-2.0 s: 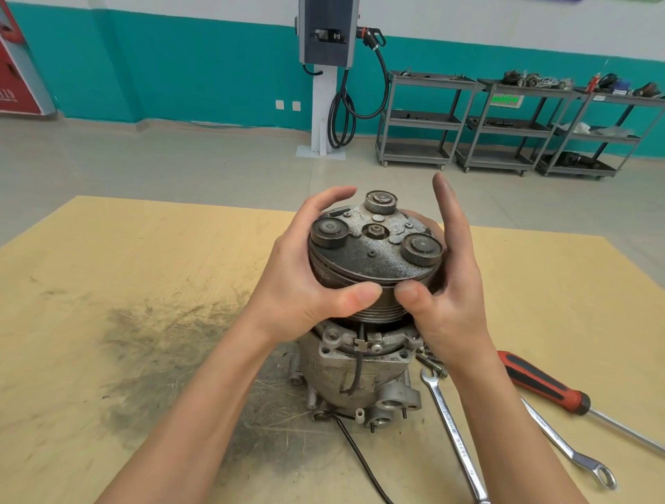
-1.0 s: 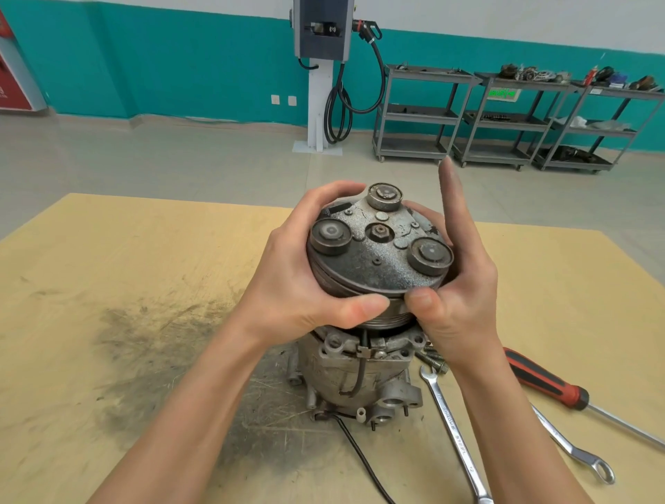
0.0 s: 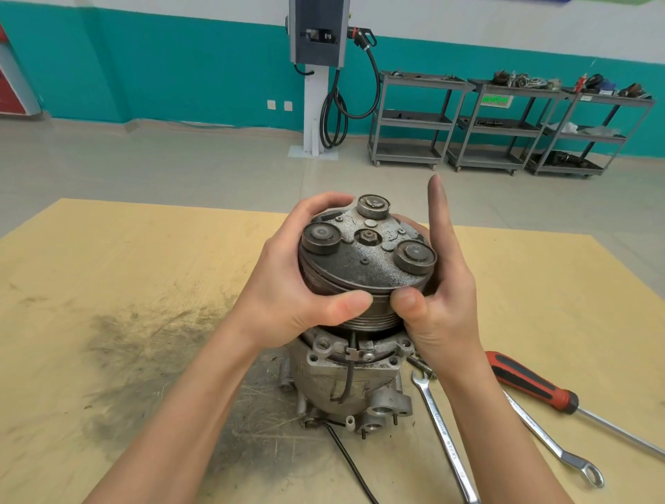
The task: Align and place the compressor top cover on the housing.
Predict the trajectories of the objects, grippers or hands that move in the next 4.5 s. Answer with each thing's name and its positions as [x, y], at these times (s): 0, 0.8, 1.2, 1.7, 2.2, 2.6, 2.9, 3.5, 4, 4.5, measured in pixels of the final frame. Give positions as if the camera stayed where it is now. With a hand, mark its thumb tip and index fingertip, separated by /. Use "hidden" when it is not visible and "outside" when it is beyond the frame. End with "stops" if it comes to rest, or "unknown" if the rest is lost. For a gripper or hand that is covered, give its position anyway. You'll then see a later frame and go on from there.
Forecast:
compressor top cover with pulley: [365, 272] [364, 276] [358, 280] [340, 294] [350, 290] [345, 288] [348, 284] [342, 292] [348, 291] [345, 287]
gray metal compressor housing: [347, 390] [347, 390] [347, 390] [330, 398] [328, 395] [333, 388] [333, 389] [333, 392] stops
left hand: [382, 284]/[347, 202] [380, 293]/[341, 194] [192, 203]/[232, 196] [308, 364]/[302, 257] [316, 345]/[311, 242] [312, 340]/[300, 265] [321, 342]/[300, 262] [315, 305]/[298, 250] [299, 290]/[300, 251] [295, 291]/[298, 253]
right hand: [392, 266]/[427, 186] [384, 275]/[431, 195] [439, 255]/[433, 165] [340, 354]/[309, 187] [345, 326]/[309, 219] [341, 318]/[295, 224] [334, 314]/[305, 214] [331, 321]/[302, 215] [339, 312]/[308, 213] [334, 304]/[302, 212]

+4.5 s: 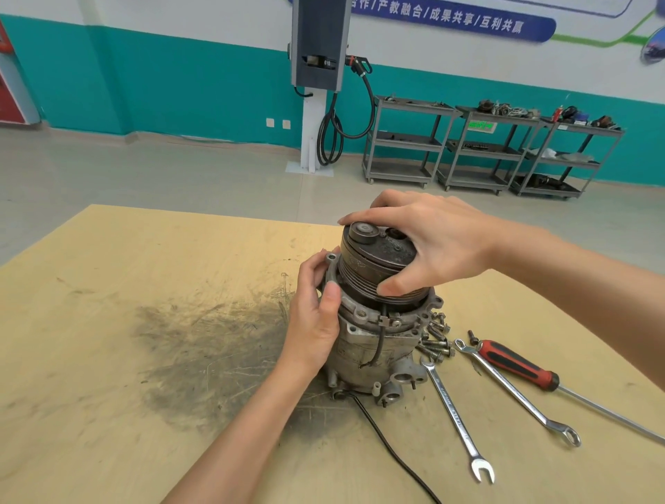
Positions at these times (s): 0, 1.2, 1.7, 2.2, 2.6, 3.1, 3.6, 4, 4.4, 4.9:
compressor top cover with pulley: [378, 273] [392, 260] [396, 243] [349, 205] [330, 193] [321, 191] [317, 187] [311, 187] [303, 185] [304, 184]
gray metal compressor housing: [369, 358] [373, 346] [373, 346] [373, 346] [373, 346] [373, 346] [373, 346] [373, 346] [367, 344] [367, 343]
left hand: [345, 273]/[331, 251] [426, 295]/[377, 198] [431, 268]/[385, 173] [368, 209]/[310, 152] [346, 181]/[280, 141] [323, 179]/[268, 144] [328, 163]/[263, 140] [306, 172]/[258, 146] [298, 168]/[251, 145] [295, 167]/[250, 145]
right hand: [377, 282]/[341, 216] [424, 263]/[420, 211] [442, 229]/[434, 183] [422, 265]/[403, 266] [380, 326]/[353, 281] [375, 323]/[351, 283] [361, 323]/[354, 277] [367, 324]/[351, 281] [342, 314]/[380, 293] [334, 300]/[390, 299]

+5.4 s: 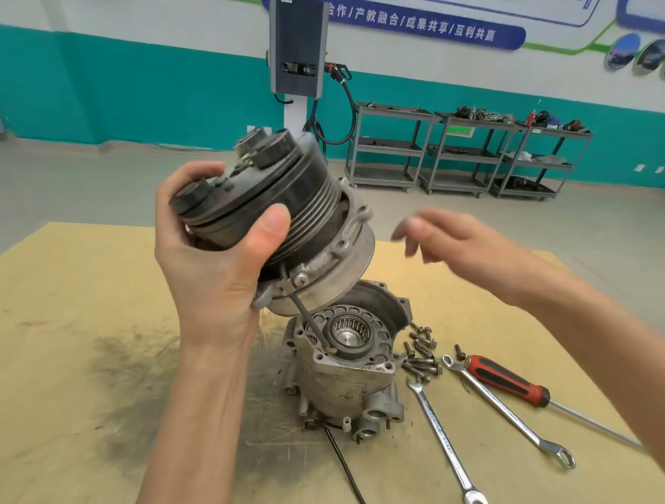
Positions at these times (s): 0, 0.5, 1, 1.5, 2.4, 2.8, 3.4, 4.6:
compressor top cover with pulley: [281, 220] [363, 264] [369, 277] [365, 289] stops
left hand: [284, 197]/[224, 169] [384, 282]/[346, 200] [389, 295]/[357, 227] [378, 311]/[357, 238] [383, 320]/[362, 241] [391, 323]/[360, 238] [387, 321]/[358, 241] [384, 323]/[357, 239]
right hand: [407, 213]/[385, 236] [385, 285]/[378, 195] [382, 281]/[382, 228] [380, 296]/[379, 239] [379, 299]/[379, 247] [382, 298]/[375, 249] [383, 299]/[377, 250] [371, 304]/[379, 252]

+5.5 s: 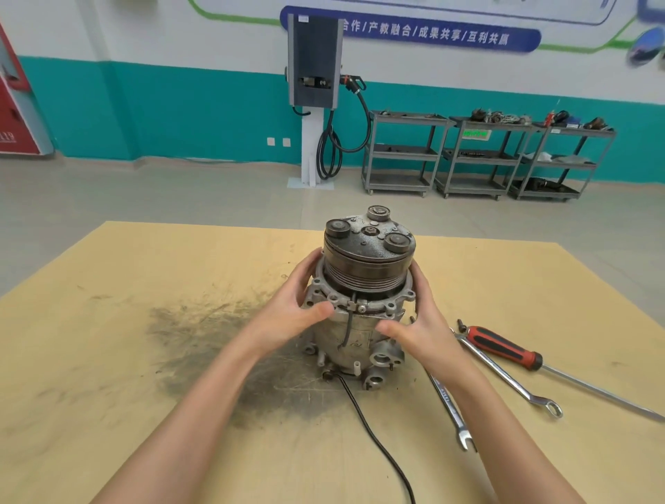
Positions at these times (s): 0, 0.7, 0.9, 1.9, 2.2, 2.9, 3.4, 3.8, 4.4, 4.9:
left hand: [342, 307]/[325, 249] [330, 281]/[323, 245] [310, 259]/[324, 245] [309, 257]/[333, 249] [320, 263]/[326, 245] [360, 313]/[317, 240] stops
right hand: [364, 326]/[402, 254] [416, 285]/[401, 251] [411, 272]/[397, 251] [412, 273]/[397, 253] [415, 274]/[401, 249] [365, 316]/[404, 239] [364, 316]/[404, 237] [363, 313]/[392, 245] stops

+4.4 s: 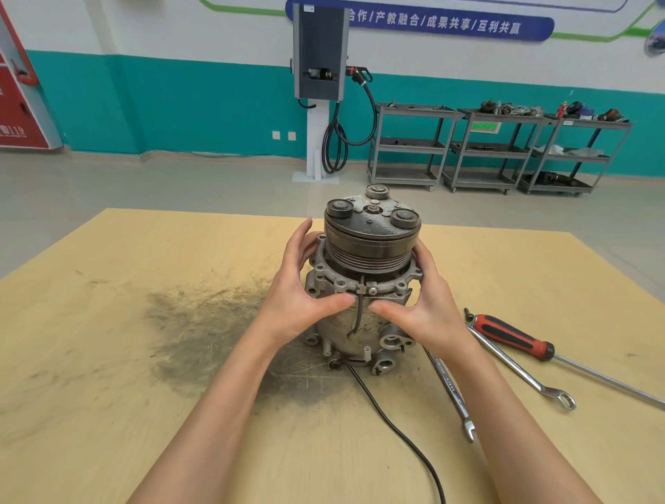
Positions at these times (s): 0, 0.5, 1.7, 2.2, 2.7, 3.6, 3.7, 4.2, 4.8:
left hand: [359, 293]/[312, 219] [357, 295]/[314, 219] [339, 269]/[307, 221] [340, 274]/[310, 215] [342, 270]/[315, 224] [344, 272]/[311, 226] [342, 273]/[306, 226] [340, 276]/[303, 228] [342, 271]/[303, 222]
right hand: [362, 299]/[396, 225] [364, 296]/[396, 226] [365, 298]/[399, 230] [396, 281]/[418, 225] [394, 280]/[421, 278] [399, 281]/[403, 292] [401, 281]/[405, 291] [402, 278]/[403, 293] [398, 264]/[432, 253]

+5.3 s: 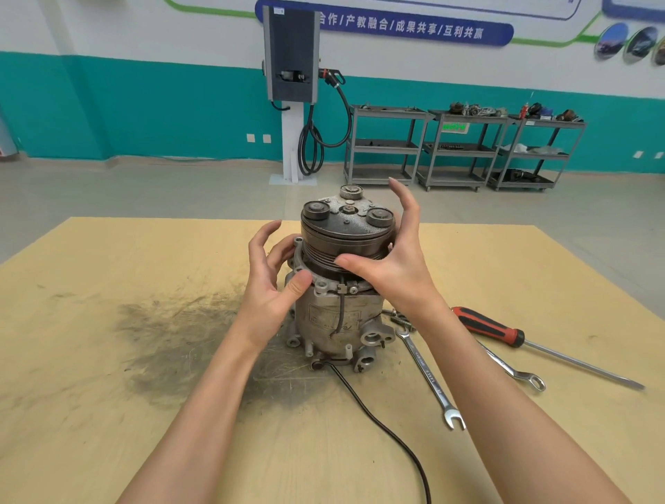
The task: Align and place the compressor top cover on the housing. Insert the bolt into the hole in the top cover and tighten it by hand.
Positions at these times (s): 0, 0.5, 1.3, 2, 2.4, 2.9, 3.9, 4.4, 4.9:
black cable with connector: [388, 430] [388, 430] [415, 388] [400, 367] [408, 367] [418, 377] stops
left hand: [323, 268]/[281, 225] [323, 272]/[281, 225] [282, 307]/[272, 276] [335, 328]/[292, 265] [335, 324]/[287, 264] [339, 325]/[281, 240] [335, 337]/[269, 259] [335, 337]/[270, 267] [333, 331]/[271, 267]
right hand: [333, 259]/[384, 184] [348, 262]/[386, 188] [449, 355]/[449, 357] [417, 337]/[421, 339] [427, 341]/[423, 335] [410, 314]/[413, 312] [423, 317]/[424, 308] [398, 298]/[408, 298] [410, 300]/[414, 303]

